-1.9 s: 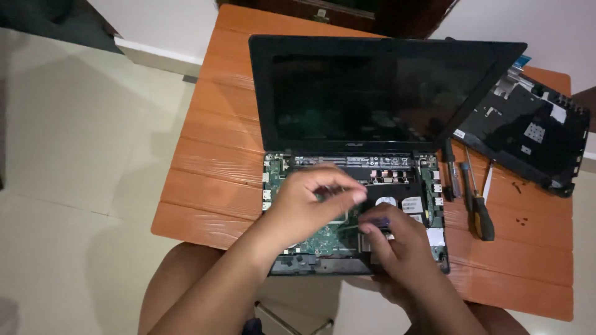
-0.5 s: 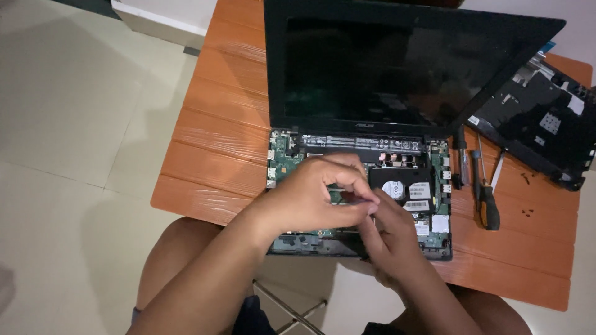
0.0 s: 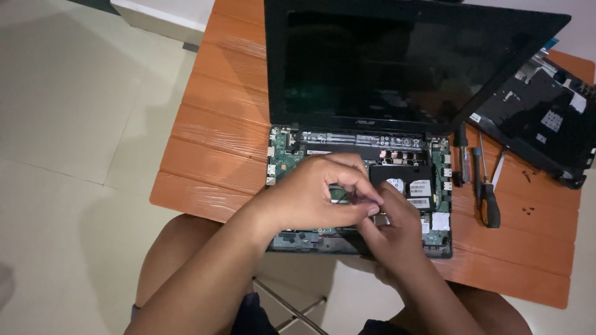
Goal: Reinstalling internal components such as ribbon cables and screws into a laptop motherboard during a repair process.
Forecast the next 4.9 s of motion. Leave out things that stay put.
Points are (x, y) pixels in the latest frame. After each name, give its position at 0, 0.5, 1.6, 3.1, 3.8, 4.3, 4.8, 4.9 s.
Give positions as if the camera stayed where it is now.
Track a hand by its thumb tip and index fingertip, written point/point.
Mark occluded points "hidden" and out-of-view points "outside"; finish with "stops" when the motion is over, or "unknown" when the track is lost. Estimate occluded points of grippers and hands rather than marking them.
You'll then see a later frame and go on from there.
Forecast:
small blue translucent screwdriver: (375, 205) (371, 201) (404, 183) (386, 203) (382, 201) (372, 174) (363, 169) (363, 169)
flat silver ribbon cable: (381, 221) (381, 221) (381, 221) (381, 221) (381, 221) (381, 221) (408, 222) (407, 222)
left hand: (373, 213)/(374, 207) (369, 206)/(376, 205) (374, 201)/(386, 183) (386, 211)/(395, 199) (386, 211)/(394, 199) (377, 171)/(382, 160) (361, 154)/(364, 146) (362, 155)/(365, 146)
right hand: (358, 205)/(361, 206) (354, 207)/(357, 207) (395, 189)/(392, 192) (376, 208)/(372, 197) (375, 206)/(374, 199) (403, 204)/(396, 215) (384, 220)/(381, 221) (383, 221)/(380, 223)

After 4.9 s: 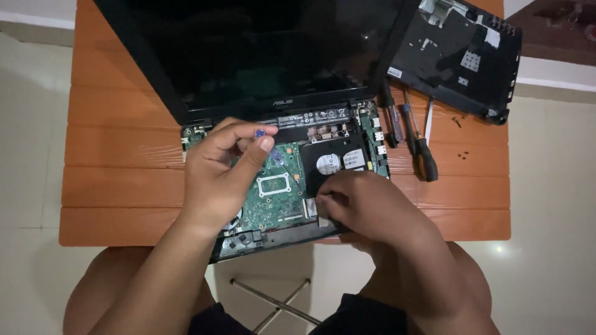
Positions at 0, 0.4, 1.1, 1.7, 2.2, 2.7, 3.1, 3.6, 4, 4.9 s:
small blue translucent screwdriver: (276, 156) (276, 157) (277, 158) (279, 159) (279, 158) (277, 157) (276, 153) (288, 199) (288, 205) (293, 216)
left hand: (269, 141)/(273, 130) (270, 142)/(274, 130) (273, 141)/(275, 131) (274, 143)/(276, 133) (274, 143)/(277, 133) (274, 142)/(277, 134) (280, 155)/(293, 154) (296, 219)/(297, 196) (297, 222)/(297, 201) (291, 222)/(301, 213)
right hand: (321, 202)/(320, 203) (316, 205)/(316, 202) (323, 219)/(322, 201) (323, 220)/(324, 202) (322, 219)/(325, 202) (330, 221)/(334, 202) (328, 218)/(328, 207) (323, 217)/(318, 200) stops

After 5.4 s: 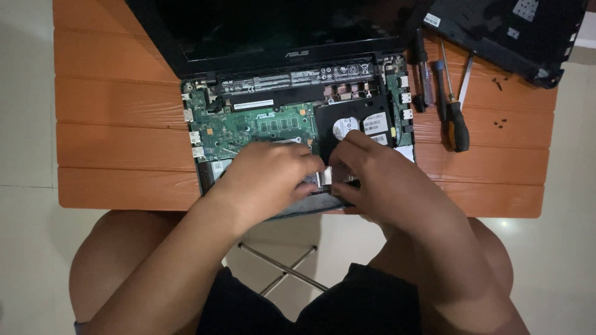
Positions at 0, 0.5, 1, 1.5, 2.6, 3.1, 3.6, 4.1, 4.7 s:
left hand: (310, 188)/(310, 175) (311, 189)/(308, 165) (320, 194)/(323, 175) (315, 191)/(317, 164) (310, 190)/(316, 175) (310, 191)/(318, 174) (308, 191)/(321, 177) (313, 193)/(312, 169) (313, 192)/(309, 163)
right hand: (337, 187)/(339, 173) (337, 182)/(336, 178) (355, 174)/(353, 173) (343, 191)/(336, 167) (348, 186)/(346, 176) (345, 184)/(344, 171) (346, 184)/(342, 167) (344, 184)/(343, 176) (339, 182)/(338, 172)

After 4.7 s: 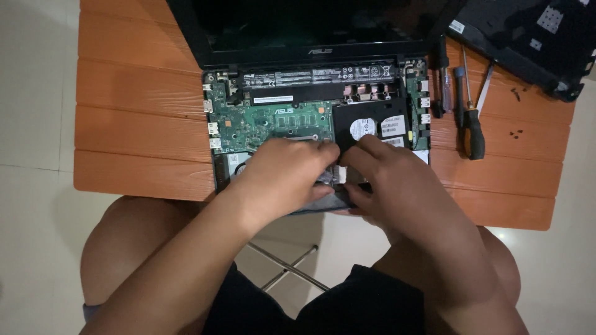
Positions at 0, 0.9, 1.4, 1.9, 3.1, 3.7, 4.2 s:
small blue translucent screwdriver: (326, 177) (326, 176) (328, 176) (328, 175) (330, 170) (322, 162) hidden
flat silver ribbon cable: (345, 174) (343, 175) (344, 176) (342, 175) (342, 176) (345, 177) (365, 172)
left hand: (326, 192)/(324, 163) (327, 192)/(326, 161) (326, 191)/(325, 163) (326, 191)/(323, 166) (328, 176)/(328, 164) (323, 166)/(318, 160) (326, 186)/(340, 183)
right hand: (353, 183)/(353, 174) (352, 184)/(349, 172) (350, 186)/(347, 171) (352, 185)/(352, 177) (355, 186)/(356, 180) (362, 181)/(343, 173) (436, 121)/(410, 119)

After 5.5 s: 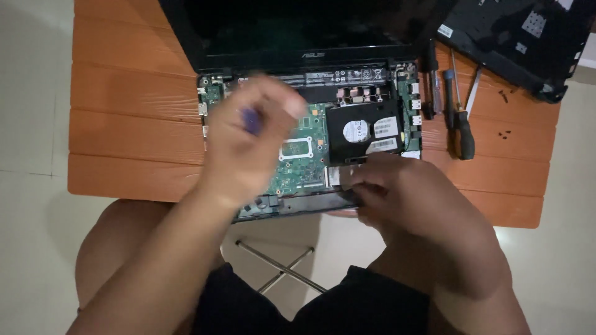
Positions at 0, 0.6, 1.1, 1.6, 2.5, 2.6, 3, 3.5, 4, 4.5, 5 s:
small blue translucent screwdriver: (251, 121) (285, 111) (439, 86) (496, 97) (551, 107) (569, 106) (544, 116) (536, 113) (552, 91) (321, 152) (461, 116)
left hand: (299, 106)/(300, 112) (308, 110)/(338, 119) (193, 55)/(285, 46) (150, 59)/(217, 35) (159, 61)/(208, 51) (164, 55)/(211, 51) (175, 57)/(214, 50) (179, 58)/(224, 45) (214, 46)/(254, 53) (275, 142)/(277, 142) (273, 150)/(270, 147)
right hand: (361, 198)/(348, 189) (339, 153)/(326, 139) (417, 117)/(408, 117) outside (540, 105)/(549, 113) (553, 106)/(560, 109) (514, 127)/(518, 132) (499, 125)/(520, 137) (521, 98)/(529, 95) (306, 165)/(312, 154) (433, 110)/(437, 112)

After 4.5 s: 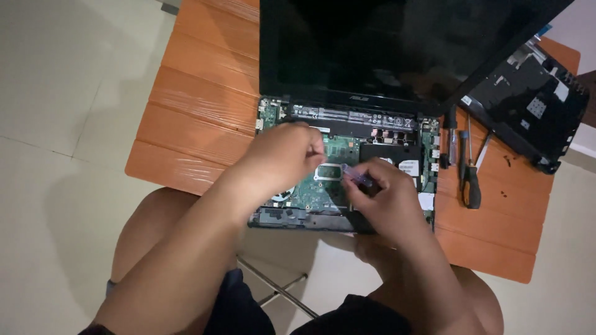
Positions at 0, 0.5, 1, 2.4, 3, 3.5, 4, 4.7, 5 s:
small blue translucent screwdriver: (357, 177) (480, 168) (531, 188) (530, 190) (521, 191) (525, 187) (568, 154) (376, 172) (377, 180)
left hand: (318, 161)/(318, 162) (312, 168)/(310, 165) (318, 167)/(309, 165) (320, 169)/(309, 166) (319, 168)/(309, 165) (319, 169)/(308, 167) (326, 161)/(310, 164) (382, 183)/(384, 161) (383, 190)/(384, 176)
right hand: (342, 185)/(348, 177) (456, 160)/(460, 161) (512, 185)/(519, 201) (524, 194)/(522, 201) (509, 190)/(512, 205) (510, 186)/(513, 198) (565, 161)/(554, 164) (371, 183)/(367, 185) (373, 184)/(369, 195)

